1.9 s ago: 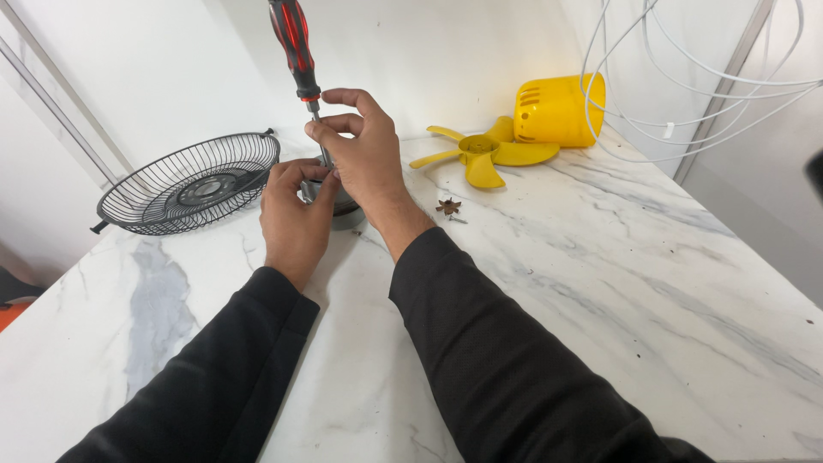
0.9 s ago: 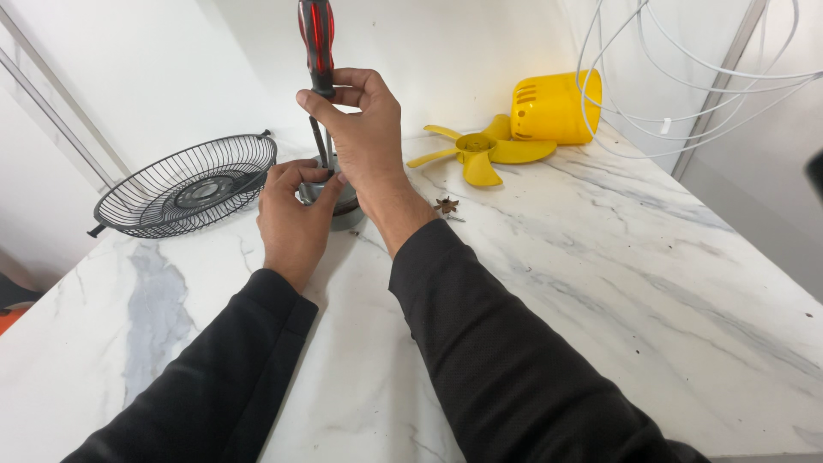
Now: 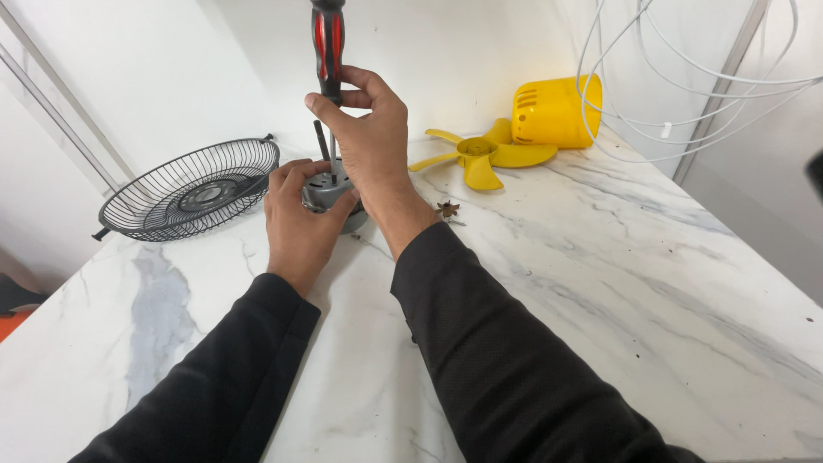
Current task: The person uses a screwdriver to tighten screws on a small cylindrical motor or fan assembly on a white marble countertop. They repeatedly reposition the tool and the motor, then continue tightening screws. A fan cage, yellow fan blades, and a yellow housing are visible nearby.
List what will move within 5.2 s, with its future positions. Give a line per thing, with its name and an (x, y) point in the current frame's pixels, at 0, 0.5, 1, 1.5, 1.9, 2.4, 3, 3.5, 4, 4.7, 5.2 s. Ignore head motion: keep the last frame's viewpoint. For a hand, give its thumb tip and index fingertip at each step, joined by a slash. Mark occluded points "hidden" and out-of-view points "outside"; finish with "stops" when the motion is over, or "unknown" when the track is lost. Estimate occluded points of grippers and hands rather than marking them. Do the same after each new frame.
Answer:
red and black screwdriver: (331, 85) (330, 85) (321, 83) (322, 84) (320, 87) (323, 87) (331, 88) (357, 87) (398, 146) (387, 162) (386, 163)
left hand: (356, 196)/(330, 171) (352, 196)/(329, 181) (342, 186)/(329, 184) (337, 183)/(330, 183) (338, 188)/(328, 180) (340, 189)/(328, 180) (344, 187)/(332, 181) (344, 184)/(327, 182) (340, 178)/(328, 187) stops
right hand: (308, 98)/(328, 71) (307, 95)/(327, 75) (301, 103)/(324, 79) (304, 102)/(317, 85) (302, 105)/(325, 90) (304, 103)/(328, 90) (307, 102)/(333, 83) (324, 94)/(342, 103) (376, 152)/(391, 145) (364, 164)/(385, 165) (364, 164)/(381, 171)

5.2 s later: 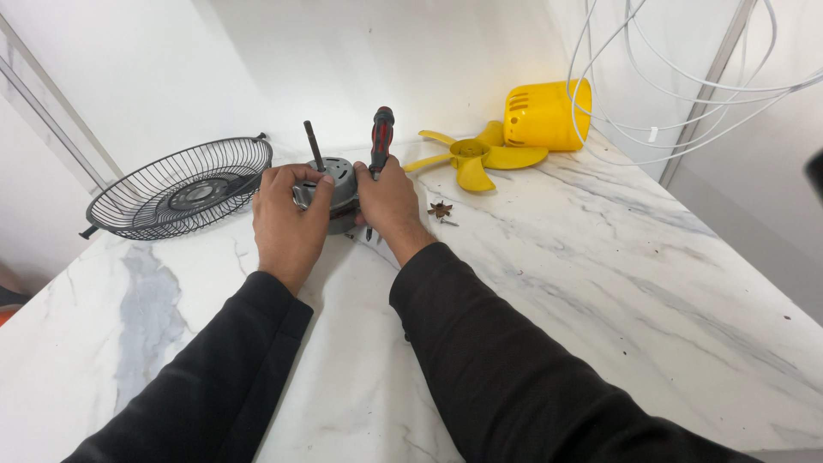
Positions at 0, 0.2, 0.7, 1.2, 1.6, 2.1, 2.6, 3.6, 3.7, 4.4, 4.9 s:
red and black screwdriver: (378, 163) (378, 163) (378, 165) (377, 165) (375, 165) (377, 164) (386, 156) (376, 106) (381, 104) (361, 101) (288, 96)
left hand: (329, 182)/(319, 184) (334, 182)/(319, 188) (333, 179)/(320, 188) (325, 178)/(323, 180) (326, 176)/(317, 186) (324, 178)/(320, 180) (328, 180)/(323, 181) (348, 199)/(339, 160) (344, 197)/(343, 175) (343, 196)/(342, 187) (318, 179)/(314, 179)
right hand: (355, 165)/(373, 171) (355, 165)/(373, 173) (356, 167)/(373, 174) (356, 169)/(372, 175) (356, 170)/(371, 175) (357, 167)/(371, 172) (364, 150)/(374, 158) (356, 97)/(361, 110) (358, 95)/(363, 107) (335, 117)/(341, 138) (293, 144)/(302, 131)

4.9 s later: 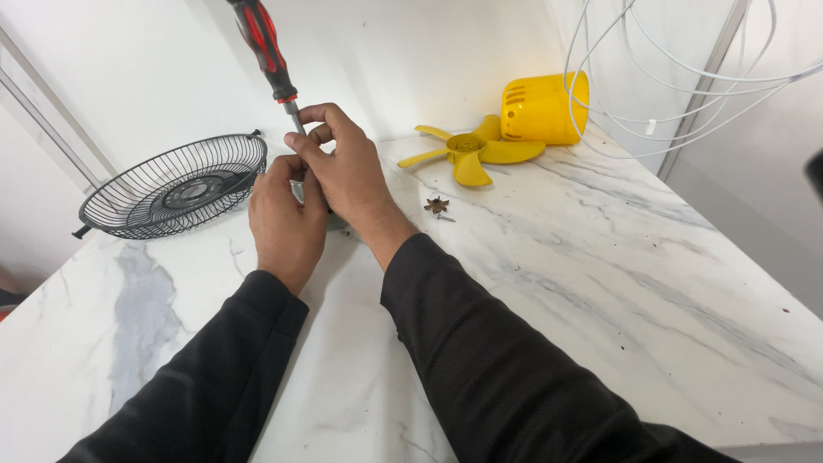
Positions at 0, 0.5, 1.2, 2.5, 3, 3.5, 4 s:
red and black screwdriver: (283, 90) (325, 75) (320, 75) (306, 88) (316, 83) (307, 82) (304, 83)
left hand: (314, 174)/(310, 174) (342, 185)/(300, 165) (340, 185)/(313, 167) (327, 172)/(321, 175) stops
right hand: (289, 138)/(297, 125) (312, 123)/(322, 110) (309, 121)/(320, 110) (298, 138)/(313, 128) (301, 113)/(319, 104) (309, 105)/(305, 97) (295, 105)/(307, 103)

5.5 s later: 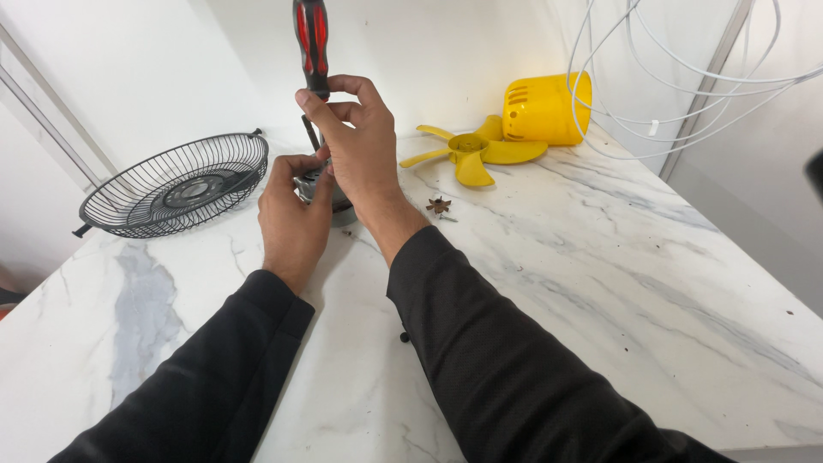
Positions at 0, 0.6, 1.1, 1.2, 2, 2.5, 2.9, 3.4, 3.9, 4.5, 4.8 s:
red and black screwdriver: (316, 81) (315, 75) (321, 81) (324, 80) (398, 94) (391, 144) (387, 153) (380, 154) (374, 149) (382, 144) (385, 144)
grey cylindrical fan motor: (325, 190) (328, 189) (328, 190) (328, 190) (333, 187) (334, 187) (333, 185) (337, 183) stops
left hand: (330, 169)/(317, 170) (328, 169)/(322, 173) (325, 172)/(322, 171) (327, 170)/(323, 170) (334, 174)/(321, 178) (328, 176)/(319, 180) (328, 177)/(322, 177) (331, 168)/(324, 170) (319, 156)/(314, 156) (312, 152)/(306, 157) (305, 155)/(307, 162)
right hand: (297, 98)/(318, 91) (303, 90)/(319, 85) (304, 89)/(320, 81) (304, 88)/(320, 83) (378, 82)/(377, 98) (387, 128)/(379, 145) (386, 136)/(379, 155) (379, 139)/(369, 159) (361, 139)/(356, 165) (369, 132)/(366, 152) (371, 134)/(369, 150)

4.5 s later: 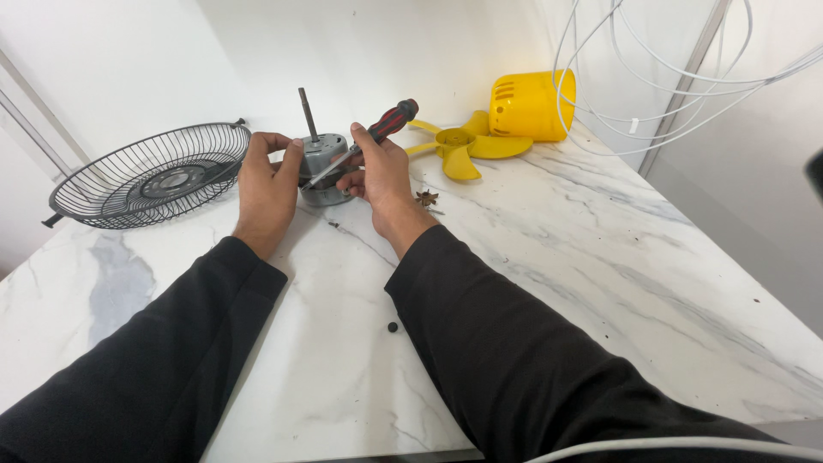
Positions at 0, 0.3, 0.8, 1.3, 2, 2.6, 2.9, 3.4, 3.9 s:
red and black screwdriver: (368, 139) (371, 139) (380, 132) (408, 124) (382, 151) (377, 149) (362, 167) hidden hidden
left hand: (296, 145)/(289, 149) (288, 147)/(291, 155) (327, 159)/(288, 134) (309, 165)/(284, 138) (327, 234)/(323, 226) (321, 178)/(326, 181) (311, 165)/(314, 175) (304, 155)/(304, 159) (300, 149)/(304, 149)
right hand: (355, 125)/(352, 147) (357, 128)/(354, 144) (365, 124)/(364, 136) (392, 112)/(395, 124) (362, 138)/(363, 152) (351, 142)/(356, 151) (354, 182)/(370, 137) (353, 196)/(351, 157) (303, 161)/(304, 144)

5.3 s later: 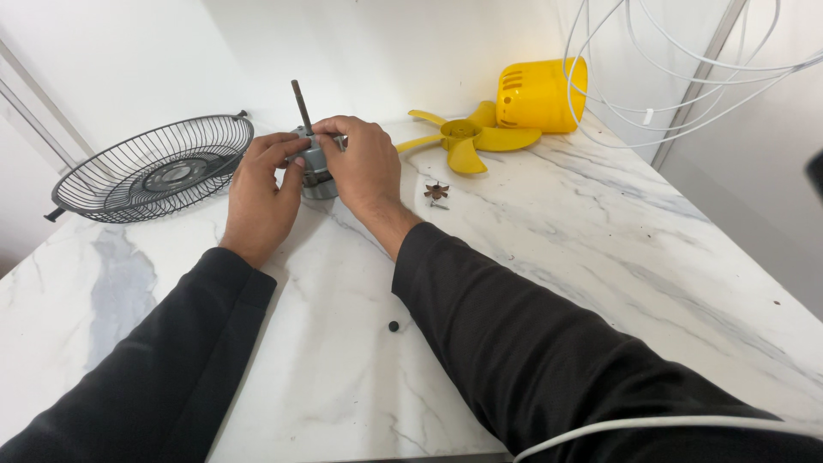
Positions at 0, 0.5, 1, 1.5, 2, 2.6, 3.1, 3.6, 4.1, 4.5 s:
red and black screwdriver: hidden hidden (356, 157) (360, 166) (368, 130) (373, 59) (349, 37) (343, 28) (327, 28) (332, 31)
left hand: (300, 163)/(306, 144) (307, 161)/(308, 140) (328, 147)/(319, 141) (321, 141)/(315, 138) (326, 140)/(320, 137) (325, 146)/(317, 143) stops
right hand: (320, 137)/(315, 137) (326, 142)/(318, 139) (351, 158)/(371, 108) (354, 186)/(371, 171) (362, 125)/(369, 123) (364, 65)/(380, 55) (341, 42)/(358, 18) (335, 40)/(352, 16) (317, 44)/(336, 10) (318, 45)/(344, 13)

